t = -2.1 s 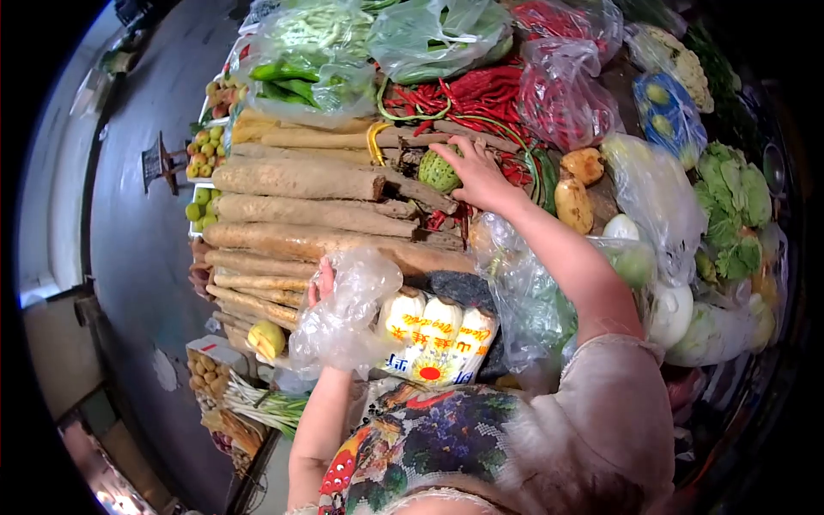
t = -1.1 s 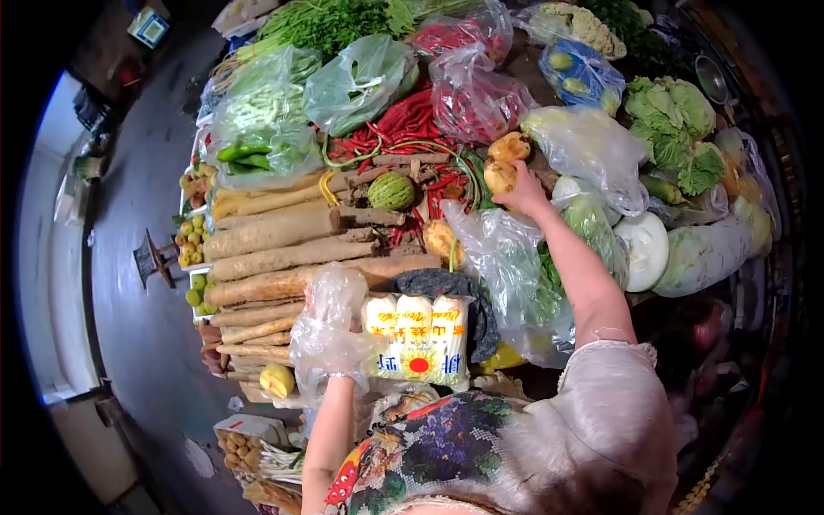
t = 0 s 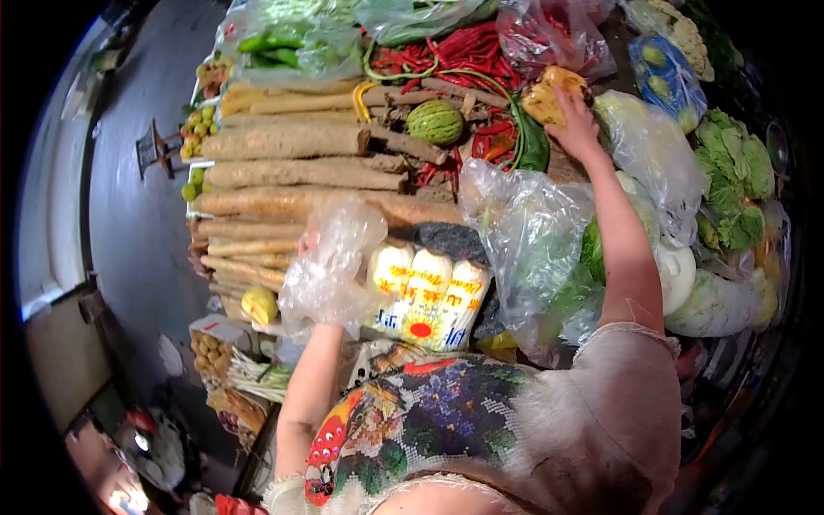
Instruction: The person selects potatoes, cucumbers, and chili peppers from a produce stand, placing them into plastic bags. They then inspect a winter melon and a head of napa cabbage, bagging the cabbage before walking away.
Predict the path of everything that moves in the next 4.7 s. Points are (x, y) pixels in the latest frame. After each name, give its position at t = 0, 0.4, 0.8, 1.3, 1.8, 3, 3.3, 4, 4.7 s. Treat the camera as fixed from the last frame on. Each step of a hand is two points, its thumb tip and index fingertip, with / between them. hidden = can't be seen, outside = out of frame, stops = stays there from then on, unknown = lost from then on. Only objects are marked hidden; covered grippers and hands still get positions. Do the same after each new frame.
empty clear plastic bag: (331, 268) (333, 261) (331, 264) (326, 265) (323, 259) (406, 461) (440, 469) (521, 457) (598, 434)
left hand: (359, 254)/(329, 222) (359, 256)/(333, 229) (357, 259)/(339, 240) (357, 268)/(341, 246) (352, 266)/(336, 240) (390, 450)/(392, 432) (406, 477)/(407, 457) (504, 467)/(517, 435) (580, 417)/(589, 391)
right hand: (548, 128)/(555, 86) (486, 177)/(476, 139) (482, 202)/(477, 170) (487, 200)/(484, 164) (501, 185)/(505, 141) (399, 443)/(404, 396) (452, 424)/(460, 399) (507, 437)/(508, 421) (595, 431)/(604, 411)

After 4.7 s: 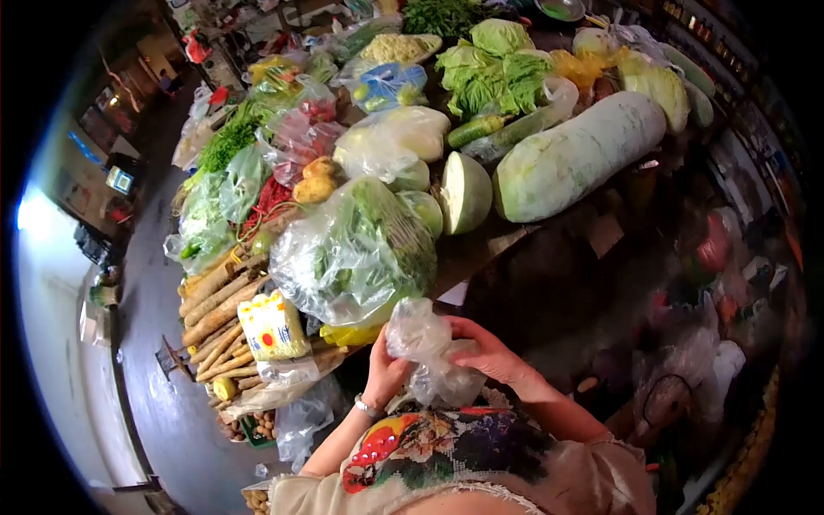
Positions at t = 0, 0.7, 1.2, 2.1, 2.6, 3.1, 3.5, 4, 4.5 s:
empty clear plastic bag: (427, 348) (532, 256) (559, 209) (497, 226) (495, 201) (495, 201) hidden hidden hidden
left hand: (417, 349)/(401, 319) (489, 279)/(481, 270) (515, 258)/(498, 231) (446, 285)/(443, 281) (448, 289)/(443, 273) (434, 204)/(431, 187) (417, 121)/(420, 112) (390, 80)/(382, 75) (379, 79)/(370, 83)
right hand: (452, 354)/(446, 328) (576, 239)/(575, 239) (592, 194)/(590, 186) (559, 221)/(545, 215) (559, 168)/(541, 167) (521, 114)/(510, 107) (486, 91)/(484, 71) (482, 96)/(481, 72) (482, 97)/(482, 73)

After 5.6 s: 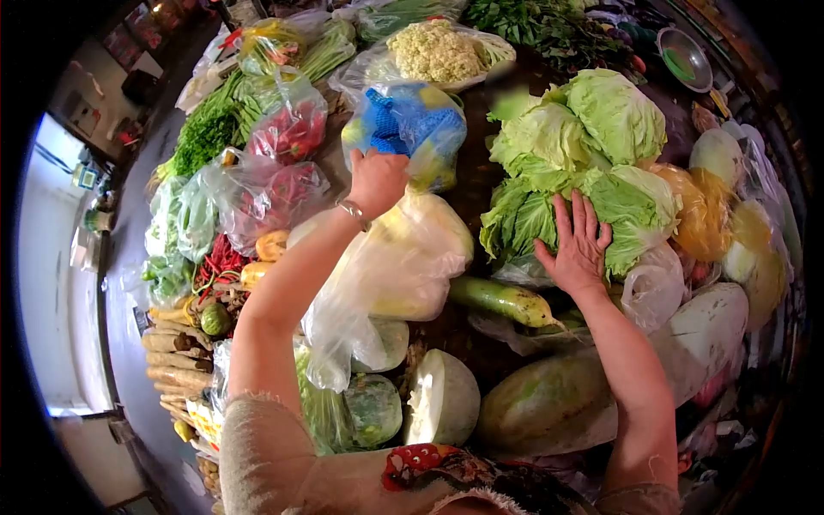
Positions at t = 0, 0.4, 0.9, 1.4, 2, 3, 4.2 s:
small light green squash: (426, 165) (423, 161) (400, 128) (372, 125) (374, 131) stops
translucent white bag of pale cabbage: (397, 261) (397, 261) (397, 261) (397, 261) (397, 261) (382, 251) (395, 270)
left hand: (406, 182)/(403, 174) (440, 204)/(442, 196) (401, 163)/(417, 156) (378, 152)/(389, 140) (401, 267)/(413, 225) (354, 188)/(367, 167) (339, 472)/(356, 444)

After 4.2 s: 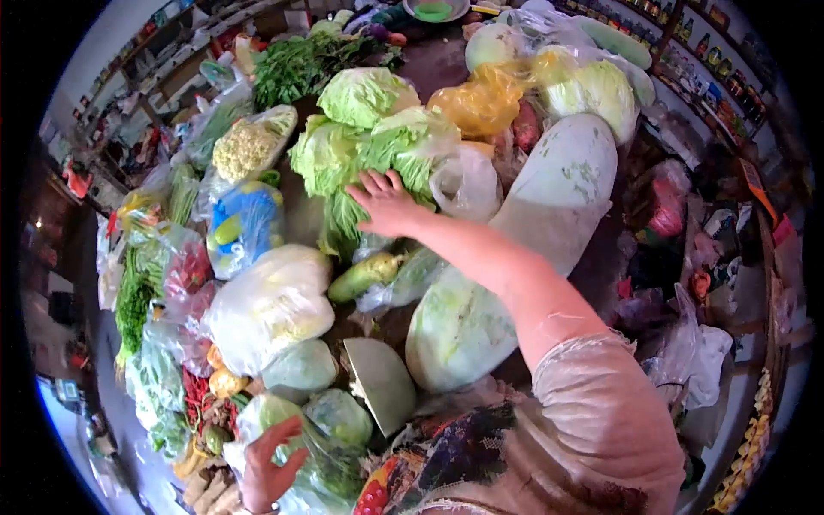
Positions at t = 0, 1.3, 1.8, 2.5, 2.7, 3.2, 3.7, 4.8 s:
empty clear plastic bag: hidden (532, 387) (584, 326) (650, 231) (675, 189) (669, 125) (627, 102) (605, 92)
left hand: (305, 455)/(295, 420) (546, 393)/(537, 386) (573, 362)/(574, 343) (623, 286)/(621, 273) (642, 267)/(640, 253) (631, 248)/(627, 236) (638, 213)/(632, 202) (635, 110)/(623, 93)
right hand: (362, 227)/(352, 187) (594, 347)/(576, 324) (612, 322)/(599, 309) (674, 242)/(671, 234) (694, 205)/(691, 198) (676, 132)/(675, 128) (621, 99)/(621, 93) (593, 85)/(586, 76)

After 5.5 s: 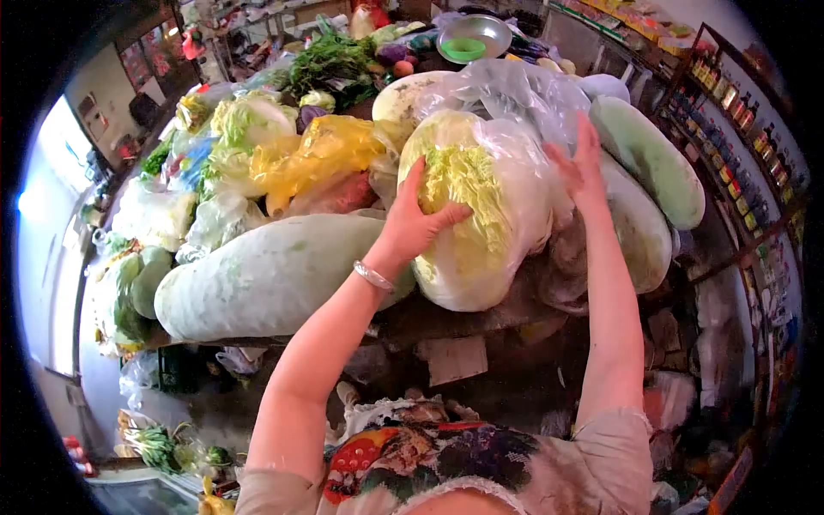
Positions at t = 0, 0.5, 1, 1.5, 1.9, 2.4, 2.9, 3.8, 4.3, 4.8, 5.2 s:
empty clear plastic bag: (566, 251) (579, 196) (623, 156) (721, 232) (700, 273) (701, 291) (684, 437) (545, 388) (525, 387) (686, 274) (581, 232)
large clear bag of leafy greens: (515, 93) (523, 92) (559, 85) (596, 224) (579, 268) (573, 276) (602, 356) (482, 363) (455, 360) stops
right hand: (554, 142)/(578, 116) (591, 65)/(585, 70) (692, 16)/(679, 15) unknown

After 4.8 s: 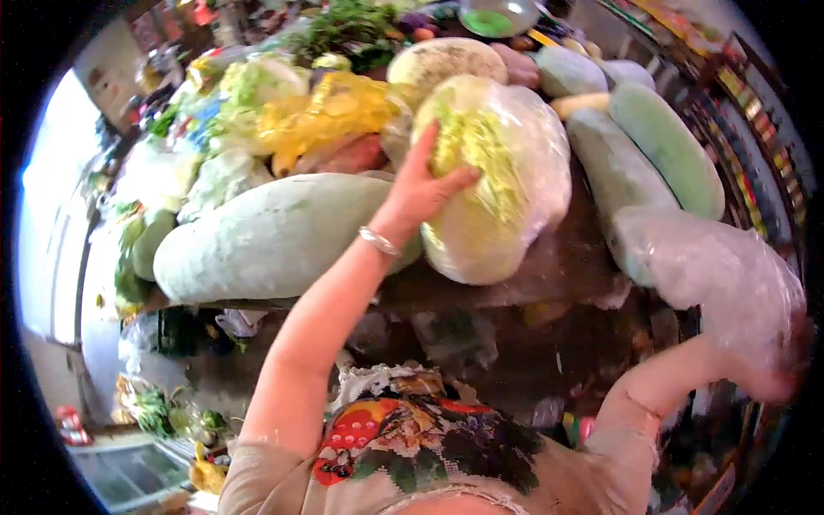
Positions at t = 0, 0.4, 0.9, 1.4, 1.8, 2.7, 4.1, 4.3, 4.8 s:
empty clear plastic bag: (708, 270) (597, 215) (595, 212) (598, 215) (598, 216) hidden (611, 226) stops
yellow plastic bag of produce: (328, 116) (328, 116) (328, 116) (326, 99) (314, 76) hidden (278, 95) (290, 85) (322, 123)
left hand: (475, 174)/(437, 129) (478, 176)/(435, 123) (348, 117)/(356, 62) (300, 65)/(301, 69) (284, 20)/(284, 22) unknown

